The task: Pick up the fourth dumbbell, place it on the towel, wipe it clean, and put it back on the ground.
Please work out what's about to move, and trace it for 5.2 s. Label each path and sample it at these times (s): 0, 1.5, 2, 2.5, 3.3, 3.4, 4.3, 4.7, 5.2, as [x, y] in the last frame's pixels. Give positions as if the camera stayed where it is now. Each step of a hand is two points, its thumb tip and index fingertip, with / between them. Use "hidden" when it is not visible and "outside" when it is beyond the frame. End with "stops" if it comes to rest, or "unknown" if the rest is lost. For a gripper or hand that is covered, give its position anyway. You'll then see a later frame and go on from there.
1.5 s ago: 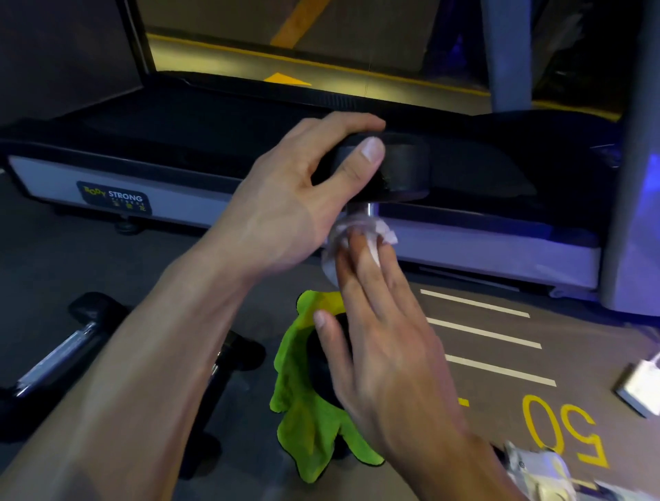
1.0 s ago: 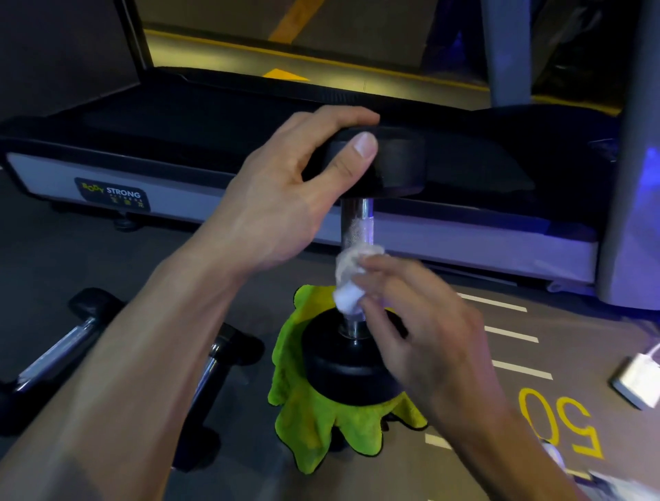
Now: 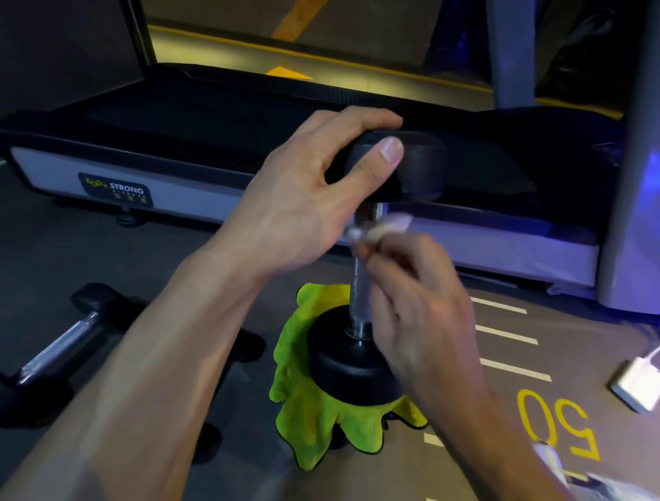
black round-head dumbbell: [364, 260] [358, 270] [357, 272] [355, 268] [356, 266] [356, 263] [356, 271] [354, 272] [354, 278]
small white wet wipe: [379, 228] [360, 328] [345, 327] [358, 245] [369, 216] [363, 261] [363, 326] [361, 325] [381, 332]
left hand: [391, 137]/[403, 116] [379, 186]/[384, 136] [369, 179]/[382, 139] [376, 174]/[389, 137] [384, 157]/[382, 126] [383, 156]/[377, 126] [380, 173]/[377, 135] [373, 176]/[378, 140] [391, 193]/[374, 142]
right hand: [375, 267]/[363, 250] [371, 352]/[348, 351] [360, 370]/[335, 340] [372, 290]/[351, 258] [339, 285]/[359, 234] [331, 327]/[342, 286] [370, 362]/[346, 341] [373, 335]/[347, 345] [395, 346]/[394, 331]

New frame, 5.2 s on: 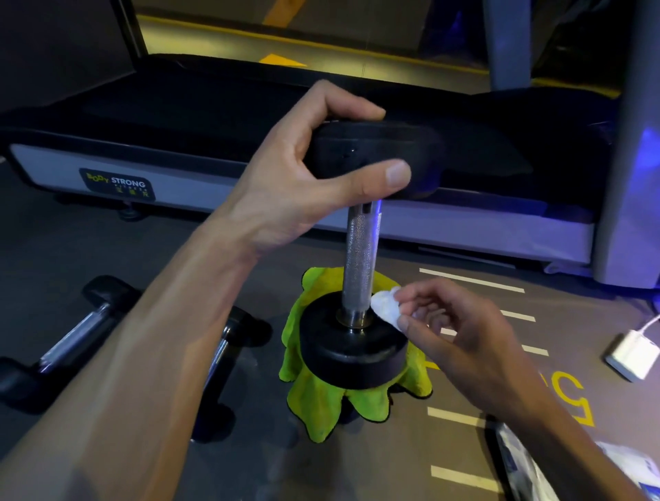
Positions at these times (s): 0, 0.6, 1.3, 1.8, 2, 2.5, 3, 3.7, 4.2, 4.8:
black round-head dumbbell: [361, 252] [361, 251] [366, 250] [362, 247] [361, 248] [355, 248] [349, 237] [355, 224] [358, 229] [361, 237]
small white wet wipe: [386, 306] [369, 270] [361, 238] [369, 233] [374, 207] [363, 277] [360, 282] [362, 265] [371, 271] [368, 299]
left hand: [393, 170]/[376, 124] [393, 169]/[376, 125] [392, 161]/[380, 121] [379, 151]/[373, 114] [380, 157]/[374, 117] [368, 160]/[361, 118] [367, 163]/[334, 110] [369, 165]/[335, 112] [378, 154]/[351, 111] [388, 168]/[359, 116]
right hand: [399, 318]/[398, 304] [378, 281]/[368, 279] [377, 253]/[368, 249] [349, 295]/[353, 238] [351, 267]/[360, 204] [365, 289]/[359, 270] [359, 264]/[341, 274] [357, 253]/[343, 249] [353, 284]/[370, 273] [365, 301]/[379, 305]

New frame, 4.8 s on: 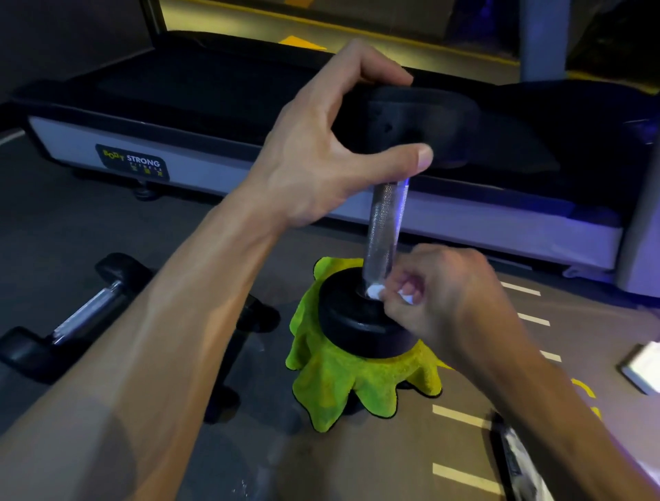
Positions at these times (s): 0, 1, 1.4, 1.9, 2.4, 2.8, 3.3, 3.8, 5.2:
black round-head dumbbell: [385, 227] [379, 225] [390, 226] [395, 225] [392, 223] [393, 225] [394, 221] [379, 217] [382, 214]
small white wet wipe: [382, 292] [373, 220] [373, 205] [393, 218] [395, 186] [382, 194] [278, 301] [278, 301] outside
left hand: [421, 154]/[392, 96] [413, 152]/[387, 99] [433, 159]/[408, 100] [444, 145]/[423, 94] [443, 134]/[421, 88] [449, 143]/[427, 95] [437, 144]/[418, 91] [314, 140]/[326, 118] [361, 103]/[367, 26]
right hand: [382, 295]/[397, 301] [376, 232]/[370, 225] [393, 218]/[386, 202] [408, 235]/[397, 228] [403, 225]/[395, 202] [394, 203]/[390, 221] [379, 233]/[410, 211] [366, 216]/[366, 207] [369, 207]/[365, 196]

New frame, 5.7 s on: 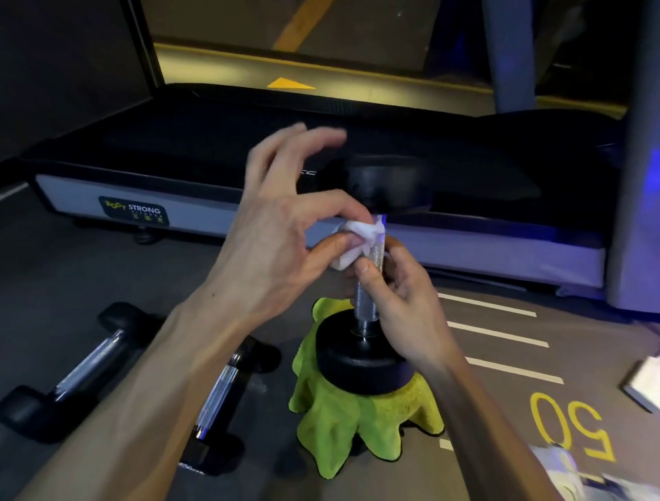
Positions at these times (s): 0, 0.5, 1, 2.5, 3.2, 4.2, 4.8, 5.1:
small white wet wipe: [358, 241] [379, 246] [380, 252] [376, 271] [367, 329] [385, 328] [369, 260] [373, 244]
left hand: [362, 235]/[365, 224] [389, 244]/[397, 225] [361, 205]/[351, 150] [374, 190]/[381, 155] [365, 195]/[372, 159] [354, 197]/[362, 161] [353, 192]/[361, 158] [350, 187]/[360, 154]
right hand: [361, 259]/[355, 238] [361, 268]/[390, 226] [381, 255]/[386, 247] [365, 321]/[358, 279] [373, 338]/[358, 342] [390, 341]/[380, 353] [372, 285]/[371, 276] [369, 289]/[367, 257]

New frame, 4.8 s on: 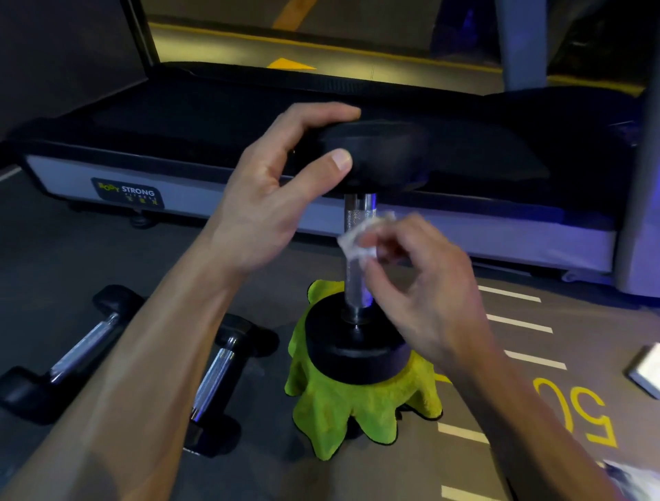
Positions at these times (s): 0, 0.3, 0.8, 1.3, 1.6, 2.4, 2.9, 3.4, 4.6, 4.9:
black round-head dumbbell: [359, 253] [358, 250] [352, 244] [348, 252] [347, 251] [345, 255] [338, 252] [341, 251] [349, 267] [348, 268]
small white wet wipe: [363, 236] [368, 218] [359, 247] [352, 281] [347, 308] [337, 287] [345, 261] [347, 224] [340, 328] [351, 255]
left hand: [344, 158]/[353, 120] [341, 153]/[352, 116] [329, 149]/[343, 111] [323, 156]/[335, 120] [314, 154]/[329, 119] [304, 157]/[322, 120] [300, 159]/[314, 123] [305, 159]/[316, 121] [308, 170]/[336, 130] [305, 168]/[332, 130]
right hand: [366, 262]/[365, 253] [363, 266]/[361, 232] [359, 299]/[346, 256] [359, 296]/[343, 287] [360, 316]/[344, 323] [352, 274]/[348, 262] [350, 285]/[358, 252] [337, 276]/[339, 225] [353, 327]/[353, 325] [362, 270]/[377, 243]

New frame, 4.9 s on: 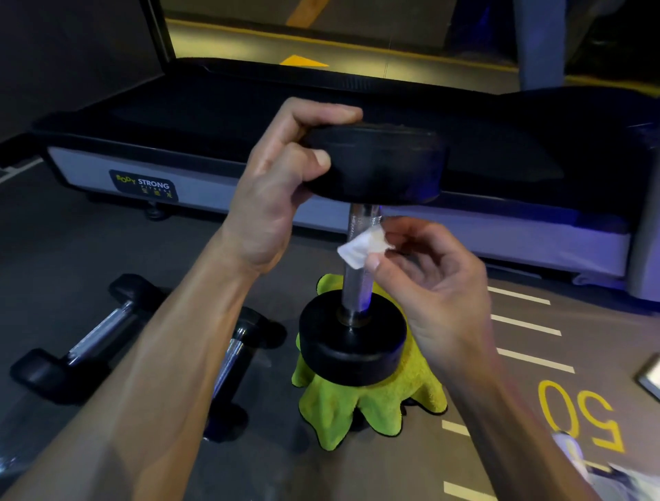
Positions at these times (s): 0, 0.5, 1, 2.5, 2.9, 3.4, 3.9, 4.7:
small white wet wipe: [363, 248] [366, 279] [386, 271] [338, 281] [346, 273] [372, 281] [357, 264] [361, 228]
left hand: [322, 161]/[349, 124] [319, 156]/[343, 122] [321, 154]/[340, 121] [329, 151]/[347, 121] [344, 158]/[357, 124] [342, 154]/[355, 121] [341, 161]/[356, 126] [336, 154]/[348, 121]
right hand: [373, 262]/[388, 236] [365, 289]/[348, 283] [385, 242]/[391, 253] [366, 235]/[326, 285] [382, 238]/[329, 272] [357, 298]/[347, 286] [371, 209]/[339, 250] [372, 194]/[346, 213]

